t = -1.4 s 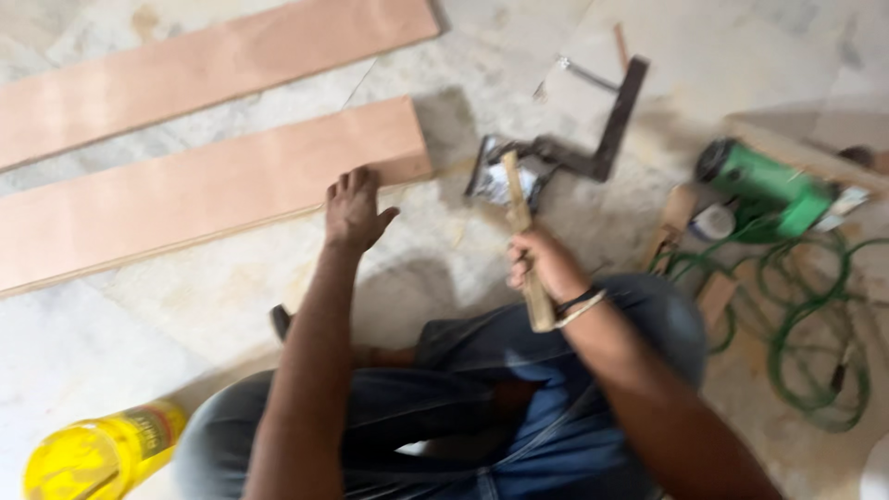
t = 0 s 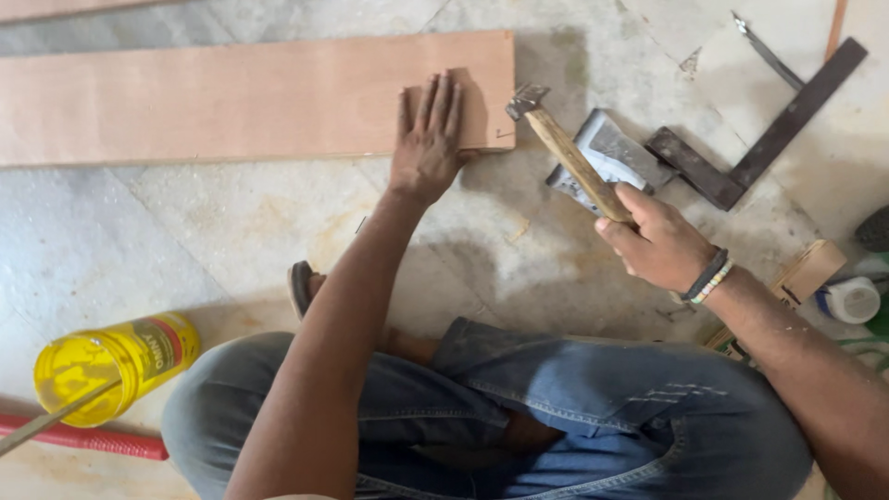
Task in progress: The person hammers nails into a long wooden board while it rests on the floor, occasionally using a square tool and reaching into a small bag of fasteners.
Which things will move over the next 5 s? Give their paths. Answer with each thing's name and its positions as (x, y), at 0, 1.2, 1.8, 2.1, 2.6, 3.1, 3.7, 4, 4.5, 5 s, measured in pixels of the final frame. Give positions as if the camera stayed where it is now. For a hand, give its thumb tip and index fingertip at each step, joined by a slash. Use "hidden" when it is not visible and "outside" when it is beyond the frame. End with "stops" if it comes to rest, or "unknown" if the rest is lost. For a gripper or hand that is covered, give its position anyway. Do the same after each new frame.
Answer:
wooden-handled hammer: (581, 171) (547, 182) (553, 132) (556, 181) (574, 156) (590, 135) (582, 237) (587, 290) (619, 264) (619, 264)
long plywood board with leaf print: (257, 100) (252, 103) (248, 102) (249, 100) (245, 95) (241, 104) (236, 106) (272, 97) (315, 76) (337, 67)
left hand: (475, 156)/(455, 85) (482, 154)/(464, 87) (482, 150)/(463, 84) (484, 150)/(466, 83) (483, 146)/(463, 77) (480, 145)/(460, 77) (479, 142)/(463, 72) (443, 151)/(442, 63) (441, 155)/(428, 58) (522, 133)/(508, 52)
right hand: (600, 226)/(606, 212) (575, 204)/(585, 217) (597, 203)/(600, 214) (587, 190)/(596, 212) (595, 195)/(619, 200) (617, 175)/(627, 180) (621, 259)/(627, 231) (627, 300)/(623, 273) (531, 96)/(543, 111) (618, 82)/(627, 89)

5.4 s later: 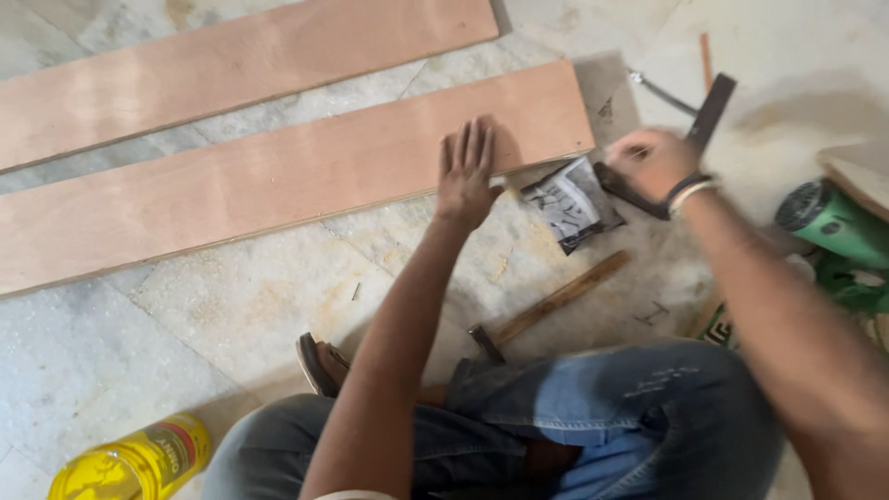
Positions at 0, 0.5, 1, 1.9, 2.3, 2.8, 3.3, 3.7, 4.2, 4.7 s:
long plywood board with leaf print: (299, 176) (274, 197) (324, 168) (318, 208) (325, 210) (333, 211) (367, 214) (357, 211) (348, 223) (348, 223)
small plastic bag of nails: (571, 203) (607, 182) (629, 209) (617, 216) (622, 239) (626, 237) (636, 244) (627, 235) (641, 241) (641, 241)
small metal nail: hidden hidden hidden hidden hidden hidden hidden hidden (611, 214) (573, 208)
left hand: (504, 184)/(486, 126) (337, 211)/(304, 207) (351, 177)/(302, 133) (435, 225)/(403, 161) (433, 231)/(406, 170) (469, 232)/(450, 182) (527, 213)/(498, 173) (464, 227)/(450, 183) (422, 233)/(418, 202) (547, 231)/(532, 225)
right hand: (613, 160)/(618, 153) (587, 212)/(594, 210) (593, 224)/(599, 221) (588, 222)/(595, 215) (590, 211)/(597, 215) (591, 211)/(590, 211) (613, 218)/(611, 217) (614, 216)/(612, 214) (619, 213)/(613, 208) (583, 208)/(576, 219)

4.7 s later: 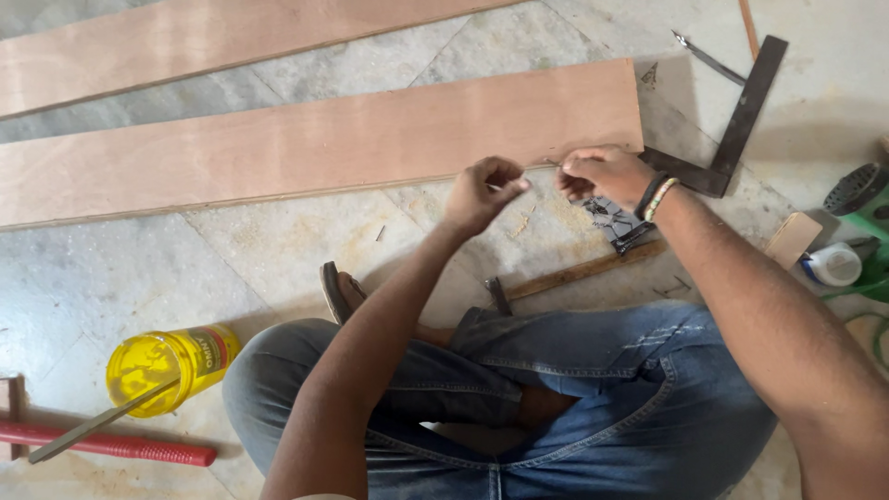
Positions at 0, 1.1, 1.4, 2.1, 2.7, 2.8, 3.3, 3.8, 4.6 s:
wooden-handled hammer: (575, 271) (565, 237) (564, 153) (540, 171) (543, 191) (541, 183) (554, 172) (547, 177) (552, 184)
small metal nail: (556, 165) (474, 152) (479, 159) (481, 164) stops
left hand: (526, 186)/(515, 181) (470, 156)/(472, 149) (477, 165)/(479, 160) (477, 168)/(478, 164) (477, 171)/(478, 166) (481, 170)/(481, 163) (425, 199)/(394, 119) (424, 207)/(394, 121) (469, 190)/(444, 123)
right hand: (567, 168)/(561, 180) (553, 237)/(563, 246) (561, 185)/(551, 178) (551, 199)/(562, 189) (546, 210)/(560, 202) (545, 205)/(553, 200) (558, 202)/(570, 204) (553, 208)/(544, 195) (557, 211)/(555, 201)

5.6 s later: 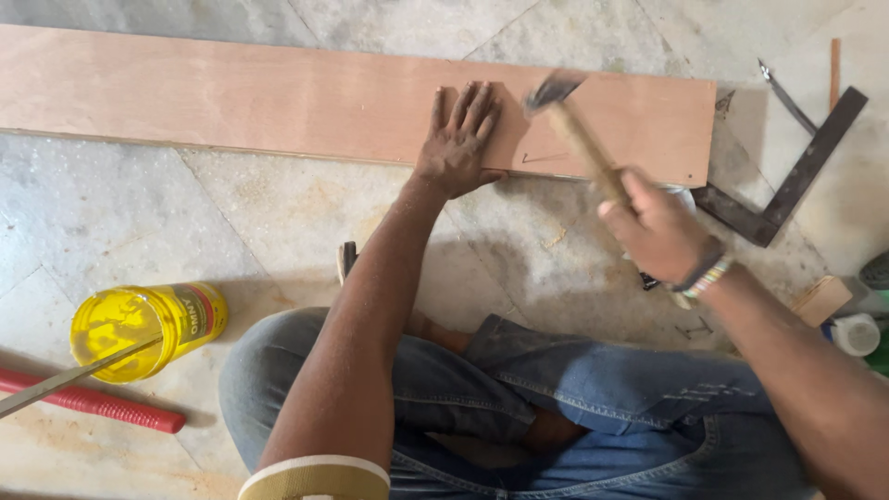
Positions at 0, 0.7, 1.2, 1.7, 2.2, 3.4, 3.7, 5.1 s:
wooden-handled hammer: (601, 169) (635, 185) (576, 197) (683, 150) (623, 162) (584, 193) (655, 123) (679, 150)
long plywood board with leaf print: (356, 106) (360, 101) (352, 89) (355, 100) (352, 103) (357, 87) (359, 100) (370, 93)
right hand: (608, 204)/(611, 196) (601, 204)/(602, 199) (582, 225)/(603, 227) (681, 172)/(655, 168) (623, 197)/(619, 193) (597, 211)/(601, 207) (644, 202)/(635, 191) (666, 187)/(687, 185)

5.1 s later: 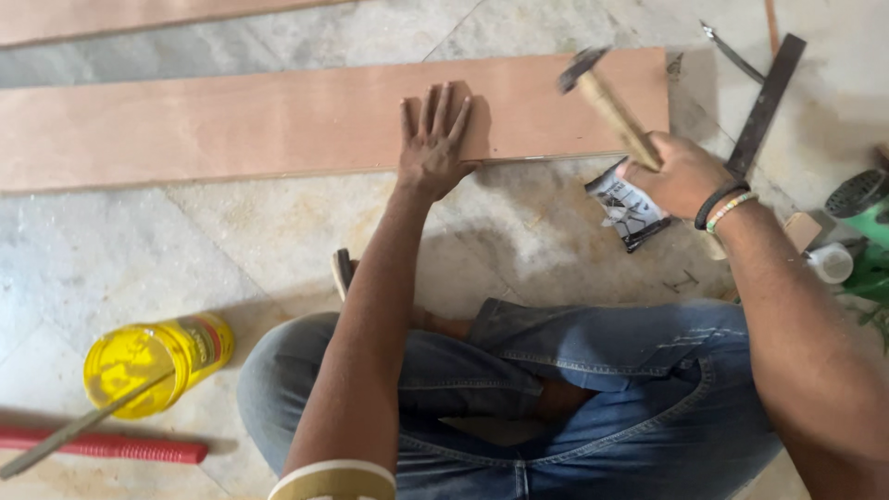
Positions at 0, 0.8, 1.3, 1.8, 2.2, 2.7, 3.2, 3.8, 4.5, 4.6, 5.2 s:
wooden-handled hammer: (628, 133) (562, 260) (566, 252) stops
long plywood board with leaf print: (333, 119) (393, 125) (351, 107) (344, 107) (376, 96) (418, 102) (427, 102) (402, 94) (387, 99) stops
small plastic bag of nails: (629, 203) (629, 203) (629, 203) (629, 203) (629, 203) (629, 203) (636, 198) (637, 193) (634, 200) (634, 201) (639, 223)
left hand: (476, 167)/(465, 97) (431, 190)/(435, 116) (462, 159)/(454, 93) (308, 122)/(264, 64) (325, 117)/(284, 59) (463, 160)/(436, 81) (383, 157)/(373, 107) (386, 152)/(365, 109) (382, 152)/(364, 116) (381, 150)/(362, 115) (518, 168)/(497, 129)
right hand: (623, 169)/(643, 165) (530, 252)/(549, 248) (564, 146)/(562, 154) (404, 163)/(387, 185) (444, 120)/(421, 141) (620, 120)/(620, 124) (611, 190)/(610, 193) (598, 193)/(597, 192) (597, 201)/(601, 199) (596, 205)/(603, 201) (564, 154)/(559, 161)

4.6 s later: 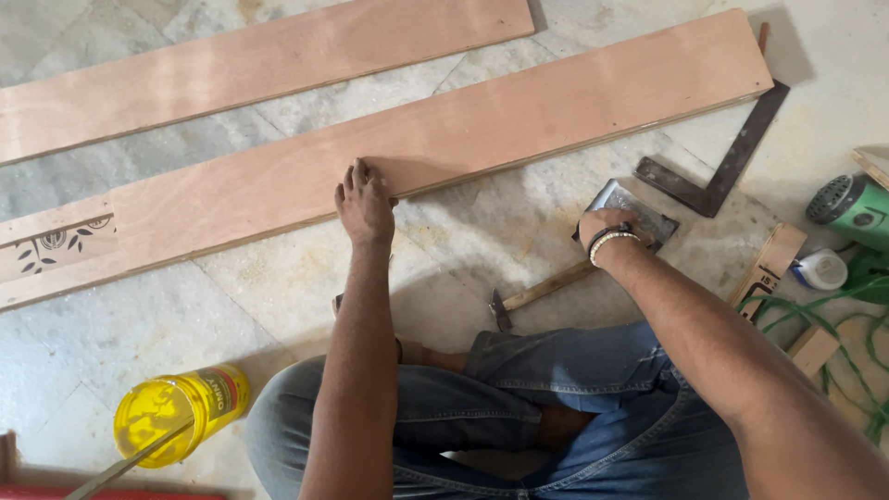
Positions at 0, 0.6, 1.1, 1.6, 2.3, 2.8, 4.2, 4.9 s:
wooden-handled hammer: (558, 279) (558, 279) (558, 279) (567, 282) (529, 188) (483, 200) (507, 188) (471, 228)
long plywood board with leaf print: (389, 156) (387, 158) (387, 158) (387, 158) (387, 158) (387, 158) (368, 172) (359, 174)
small metal nail: hidden (547, 185) (535, 189) (448, 171) (445, 173) (445, 178) (458, 175) (458, 175)
left hand: (389, 198)/(370, 169) (510, 201)/(489, 170) (533, 191)/(534, 184) (444, 176)/(445, 169) (443, 176)/(443, 175) (445, 179)/(443, 176) (428, 208)/(395, 149) (428, 201)/(395, 145)
right hand: (595, 230)/(601, 227) (552, 185)/(549, 192) (536, 190)/(531, 198) (565, 292)/(559, 282) (537, 222)/(532, 203) (505, 230)/(510, 200) (527, 237)/(518, 225) (490, 243)/(494, 247)

